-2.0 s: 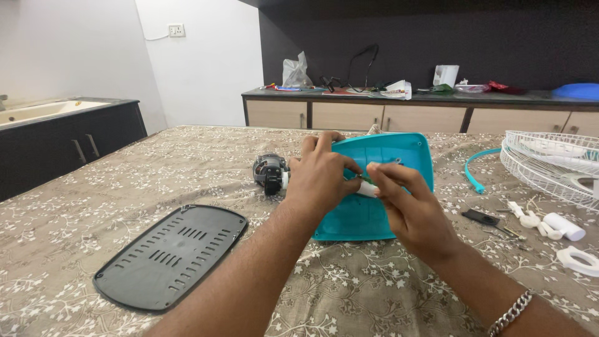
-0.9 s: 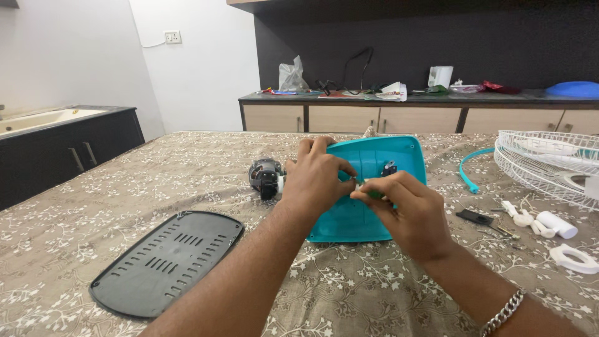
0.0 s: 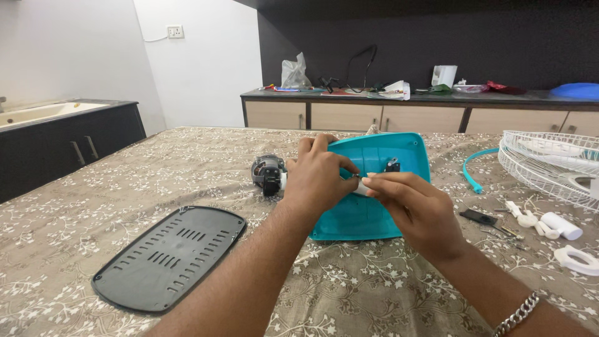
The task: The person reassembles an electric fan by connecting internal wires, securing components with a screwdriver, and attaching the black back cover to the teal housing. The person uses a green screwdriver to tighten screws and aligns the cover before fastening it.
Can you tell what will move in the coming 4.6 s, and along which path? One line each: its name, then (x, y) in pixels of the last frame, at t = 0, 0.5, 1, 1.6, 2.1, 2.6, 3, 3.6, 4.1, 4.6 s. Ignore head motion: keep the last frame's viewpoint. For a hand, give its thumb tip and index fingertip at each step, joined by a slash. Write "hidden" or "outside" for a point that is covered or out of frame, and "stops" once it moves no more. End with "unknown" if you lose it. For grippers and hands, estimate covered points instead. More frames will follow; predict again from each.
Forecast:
green screwdriver: (367, 181) (368, 184) (372, 185) (377, 189) (438, 218) (469, 237) (472, 252) (482, 262) stops
small metal screw: hidden hidden hidden hidden hidden hidden hidden (245, 229) (403, 217) (408, 212)
left hand: (354, 186)/(354, 175) (355, 187)/(354, 175) (356, 185)/(356, 176) (355, 186)/(354, 177) (356, 186)/(349, 135) (238, 213)/(227, 211) (237, 242)/(223, 239) (249, 228)/(236, 237) (396, 219)/(401, 210) (402, 210)/(411, 174)
right hand: (379, 196)/(370, 181) (372, 197)/(369, 179) (378, 194)/(372, 175) (373, 196)/(370, 179) (406, 188)/(407, 172) (447, 234)/(452, 224) (446, 234)/(453, 228) (450, 210)/(454, 205) (410, 217)/(395, 221) (423, 217)/(412, 213)

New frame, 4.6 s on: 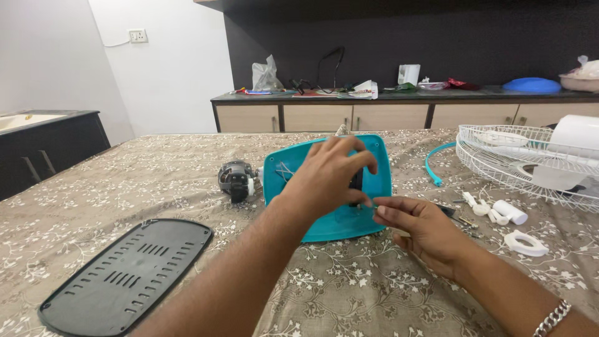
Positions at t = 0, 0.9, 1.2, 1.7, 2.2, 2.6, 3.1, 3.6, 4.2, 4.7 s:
small metal screw: (373, 207) (359, 224) (358, 215) (360, 210) (363, 208) (382, 183) (361, 164) stops
left hand: (365, 205)/(371, 170) (344, 188)/(363, 163) (344, 187)/(363, 163) (345, 188)/(361, 163) (347, 187)/(360, 162) (349, 182)/(359, 160) (350, 179)/(359, 160) (347, 175)/(357, 158) (346, 171)/(356, 155) (356, 175)/(357, 161)
right hand: (387, 211)/(377, 207) (362, 226)/(369, 230) (361, 219)/(363, 222) (365, 216)/(362, 219) (370, 214)/(366, 216) (390, 192)/(382, 186) (368, 167)/(363, 166) (362, 162)/(360, 164) (362, 163)/(359, 163) (362, 166)/(366, 168)

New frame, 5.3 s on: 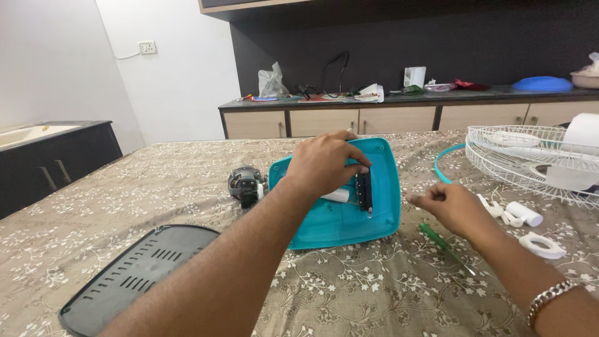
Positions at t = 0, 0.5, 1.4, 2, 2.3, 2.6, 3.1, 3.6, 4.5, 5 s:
green screwdriver: (442, 243) (440, 236) (403, 181) (401, 179) (397, 175) (394, 177) (388, 182) (386, 182) (389, 170) (383, 171)
right hand: (410, 201)/(428, 207) (428, 234)/(432, 229) (408, 180)/(409, 172) (405, 185)/(415, 172) (403, 187)/(409, 172) (400, 189)/(401, 176) (393, 193)/(393, 183) (391, 197)/(388, 185) (394, 179)/(388, 148) (390, 187)/(382, 162)

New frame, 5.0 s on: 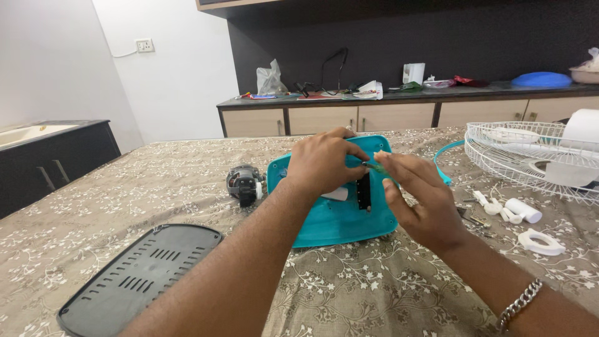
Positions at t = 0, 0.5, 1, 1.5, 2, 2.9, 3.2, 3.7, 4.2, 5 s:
right hand: (389, 185)/(380, 160) (389, 184)/(380, 160) (388, 183)/(380, 158) (389, 190)/(369, 177) (386, 179)/(385, 147) (383, 186)/(380, 157) (390, 182)/(381, 161) (390, 180)/(381, 157) (388, 178)/(379, 155) (388, 176)/(388, 147)

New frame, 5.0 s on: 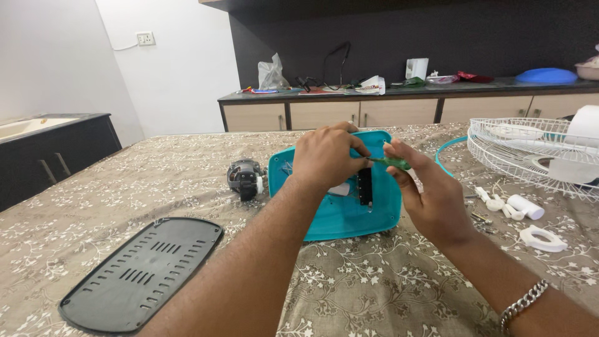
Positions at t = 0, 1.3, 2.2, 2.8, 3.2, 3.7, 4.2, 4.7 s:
right hand: (392, 171)/(392, 141) (392, 169)/(391, 161) (388, 168)/(390, 166) (388, 172)/(389, 171) (388, 170)/(389, 169) (388, 173)/(390, 173) (392, 172)/(391, 169) (380, 165)/(392, 177)

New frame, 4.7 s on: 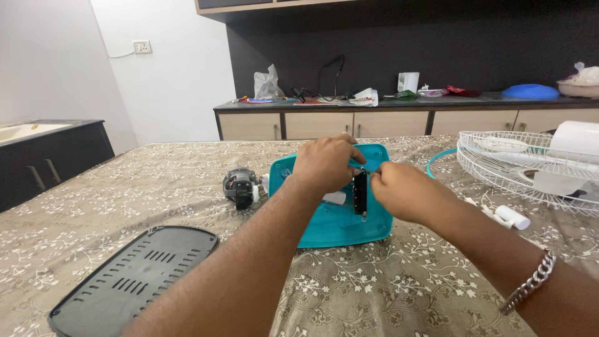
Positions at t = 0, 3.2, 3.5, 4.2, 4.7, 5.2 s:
green screwdriver: (373, 172) (203, 235) (202, 231) (273, 208) (373, 182) (398, 197)
right hand: (374, 174)/(385, 186) (196, 244)/(206, 239) (189, 239)/(200, 241) (260, 223)/(267, 230) (362, 192)/(358, 189) (385, 206)/(382, 203)

